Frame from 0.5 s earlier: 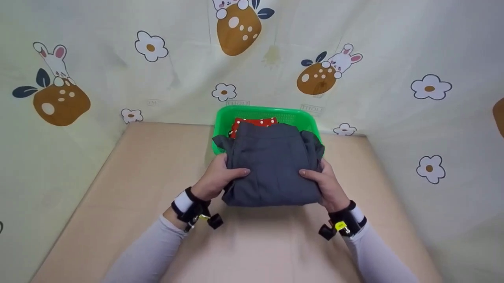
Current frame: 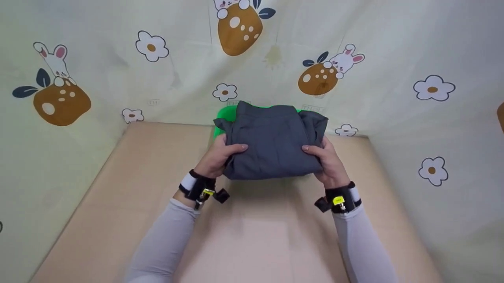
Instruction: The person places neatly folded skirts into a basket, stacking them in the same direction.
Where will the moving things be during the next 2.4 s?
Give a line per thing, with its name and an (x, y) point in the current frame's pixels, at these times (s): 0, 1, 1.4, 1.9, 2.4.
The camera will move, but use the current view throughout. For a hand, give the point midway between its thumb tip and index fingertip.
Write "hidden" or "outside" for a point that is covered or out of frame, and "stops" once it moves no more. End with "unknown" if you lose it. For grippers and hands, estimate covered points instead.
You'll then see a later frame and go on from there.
folded dark gray skirt: (272, 142) (271, 131) (270, 129) (267, 135) (267, 135)
left hand: (244, 142) (239, 128) (236, 126) (227, 120) (231, 120)
right hand: (301, 139) (302, 131) (300, 132) (312, 128) (306, 128)

